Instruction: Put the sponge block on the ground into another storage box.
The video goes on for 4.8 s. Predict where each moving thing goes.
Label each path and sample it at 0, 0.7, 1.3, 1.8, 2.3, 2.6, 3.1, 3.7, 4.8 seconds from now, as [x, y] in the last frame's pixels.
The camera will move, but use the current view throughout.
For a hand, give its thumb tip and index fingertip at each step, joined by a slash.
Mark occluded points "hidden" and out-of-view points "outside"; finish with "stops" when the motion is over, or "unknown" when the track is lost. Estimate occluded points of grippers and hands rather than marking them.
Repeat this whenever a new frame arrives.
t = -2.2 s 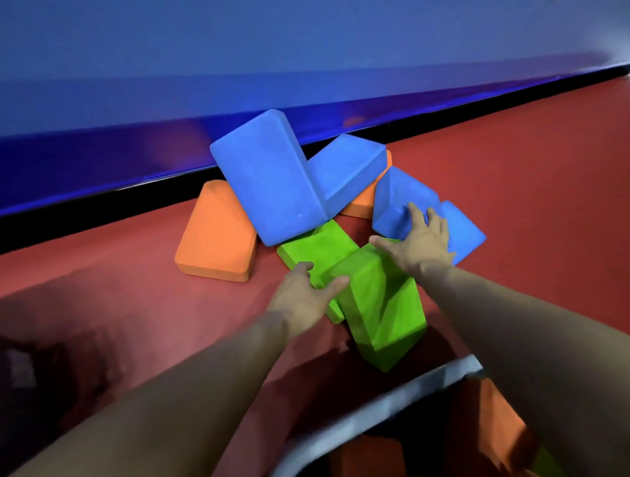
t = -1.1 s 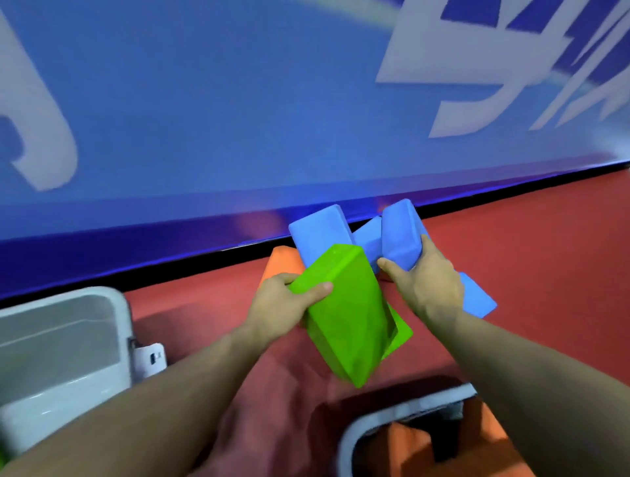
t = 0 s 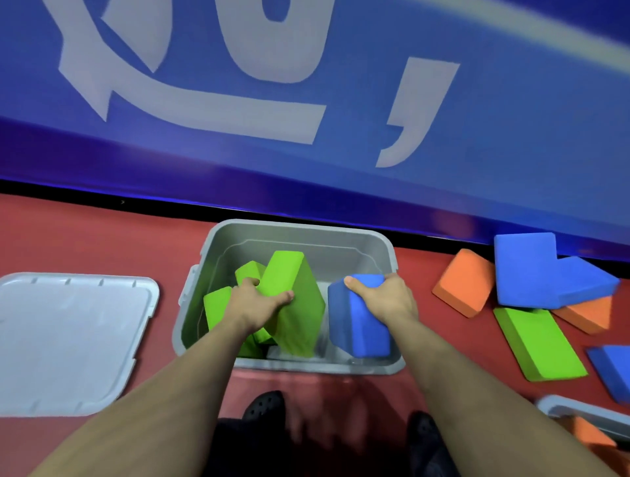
green sponge block: [293, 303] [319, 324] stops
orange sponge block: [465, 282] [465, 282] [465, 282] [465, 282] [466, 283] [475, 285] [468, 250] [295, 243] [307, 277]
blue sponge block: [527, 269] [527, 269] [527, 269] [527, 269] [521, 267] [523, 267] [568, 233] [392, 242] [380, 267]
left hand: [296, 293]/[256, 284] [332, 300]/[298, 287] [478, 289]/[445, 276] [482, 277]/[446, 272] [461, 283]/[436, 294] [471, 289]/[457, 296] [466, 228]/[440, 234] [305, 224]/[274, 189] [360, 239]/[346, 222]
right hand: [346, 277]/[375, 286] [376, 289]/[386, 294] [490, 290]/[508, 289] [529, 290]/[571, 305] [519, 292]/[549, 305] [518, 295]/[552, 307] [573, 253]/[615, 271] [397, 256]/[437, 220] [411, 265]/[425, 242]

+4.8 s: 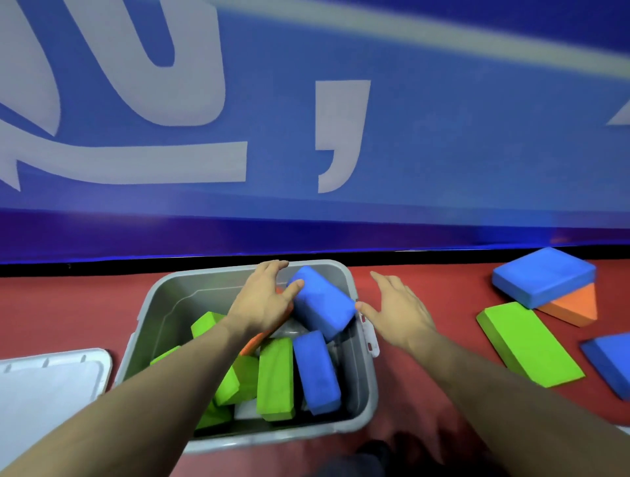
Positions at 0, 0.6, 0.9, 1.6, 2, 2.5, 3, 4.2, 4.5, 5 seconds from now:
green sponge block: [529, 343] [529, 343] [529, 343] [523, 352] [495, 345] [452, 312] [117, 315] [145, 349] [164, 354] [164, 354]
blue sponge block: [543, 276] [543, 276] [543, 276] [539, 278] [530, 276] [558, 227] [313, 281] [291, 375] stops
left hand: [299, 280]/[285, 262] [480, 312]/[448, 296] [499, 312]/[474, 299] [513, 316]/[487, 326] [492, 316]/[457, 309] [427, 252]/[376, 240] [71, 320]/[51, 348] [200, 318]/[179, 323] [348, 295]/[319, 281] [520, 280]/[486, 286]
right hand: [359, 300]/[374, 269] [518, 318]/[547, 305] [540, 312]/[579, 319] [526, 284]/[531, 306] [530, 286]/[539, 309] [551, 265]/[540, 282] [321, 327]/[342, 318] [327, 336]/[342, 306] [430, 317]/[442, 289] [591, 307]/[615, 324]

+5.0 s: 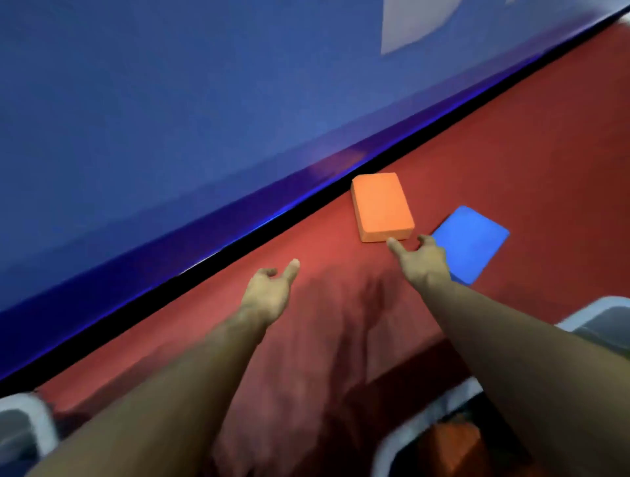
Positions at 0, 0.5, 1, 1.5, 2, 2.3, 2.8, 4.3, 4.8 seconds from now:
orange sponge block: [382, 207] [382, 207] [396, 207] [383, 208] [336, 233] [317, 231] hidden outside outside
blue sponge block: [469, 243] [462, 245] [462, 243] [452, 229] [422, 235] [440, 223] hidden outside outside
gray storage box: [25, 433] [25, 433] [25, 433] [25, 433] [25, 433] [25, 433] [25, 433] outside outside
left hand: [299, 257]/[282, 273] [373, 223]/[346, 234] [392, 217]/[378, 231] [397, 220]/[380, 230] [330, 239]/[323, 254] [299, 245]/[297, 259] unknown
right hand: [388, 240]/[418, 241] [444, 253]/[472, 279] [446, 253]/[480, 280] [438, 247]/[480, 258] [406, 252]/[449, 265] [417, 258]/[477, 268] unknown

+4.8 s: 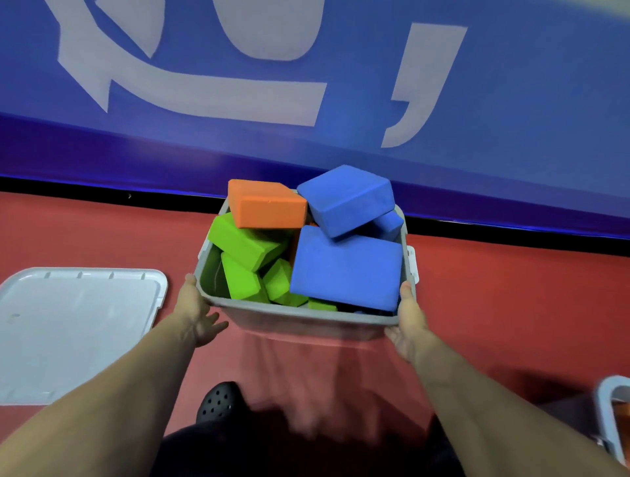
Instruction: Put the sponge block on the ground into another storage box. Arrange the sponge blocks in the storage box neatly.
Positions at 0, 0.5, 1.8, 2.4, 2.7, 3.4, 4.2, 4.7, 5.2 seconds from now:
blue-gray storage box: [614, 418] [614, 418] outside outside outside outside outside stops
orange sponge block: outside outside outside outside outside outside outside [276, 399] [268, 397]
green sponge block: outside outside outside outside outside [452, 428] [405, 418] [409, 428] [404, 432]
left hand: [194, 271]/[211, 291] [293, 271]/[287, 279] [535, 422]/[528, 430] [481, 395]/[477, 411] [412, 373]/[400, 396] [271, 371]/[281, 408] [284, 323]/[247, 322] [288, 370]/[260, 363] [275, 416]/[235, 366]
right hand: [401, 281]/[389, 290] [407, 287]/[424, 273] [609, 448]/[589, 454] [487, 409]/[475, 400] [489, 406]/[478, 357] [437, 423]/[437, 360] [394, 424]/[415, 349] [404, 423]/[422, 346] [408, 413]/[417, 405]

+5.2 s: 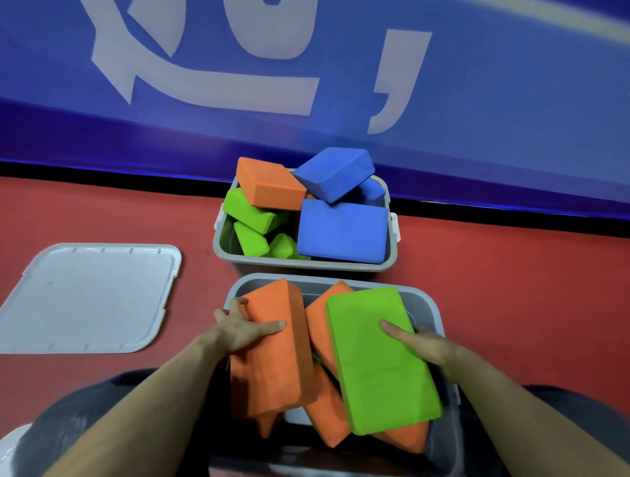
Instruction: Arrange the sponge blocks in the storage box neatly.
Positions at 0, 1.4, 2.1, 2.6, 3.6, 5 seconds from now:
orange sponge block: [272, 347] [293, 327] [283, 295] [320, 313] [379, 290] [404, 307]
green sponge block: [382, 359] [391, 343] [388, 369] stops
orange sponge block: hidden hidden hidden [258, 359] [258, 359] [276, 309]
left hand: [279, 333]/[247, 304] [295, 303]/[269, 300] [289, 289]/[248, 266] [295, 287]/[309, 299] [328, 291]/[320, 280] [265, 319]/[252, 314]
right hand: [380, 329]/[391, 335] [398, 306]/[399, 323] [315, 288]/[320, 282] [321, 275]/[329, 288] [444, 288]/[432, 304] [281, 334]/[297, 331]

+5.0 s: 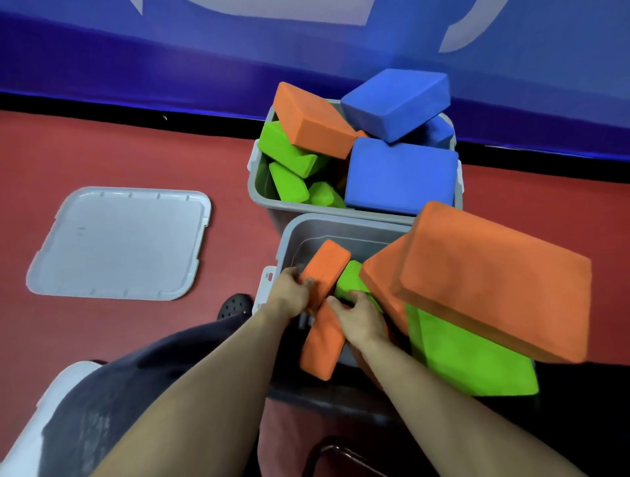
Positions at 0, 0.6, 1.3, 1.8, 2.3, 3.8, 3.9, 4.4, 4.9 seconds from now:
left hand: [311, 280]/[295, 273] [303, 293]/[297, 282] [320, 317]/[311, 318] [326, 323]/[315, 322] [323, 325]/[316, 332] [316, 313]/[303, 282] [314, 313]/[303, 284] [317, 306]/[305, 290] [318, 318]/[302, 299]
right hand: [330, 297]/[345, 294] [312, 302]/[328, 293] [337, 328]/[340, 344] [325, 332]/[332, 335] [328, 336]/[328, 340] [325, 286]/[326, 298] [326, 288]/[325, 296] [313, 289]/[320, 297] [318, 301]/[318, 293]

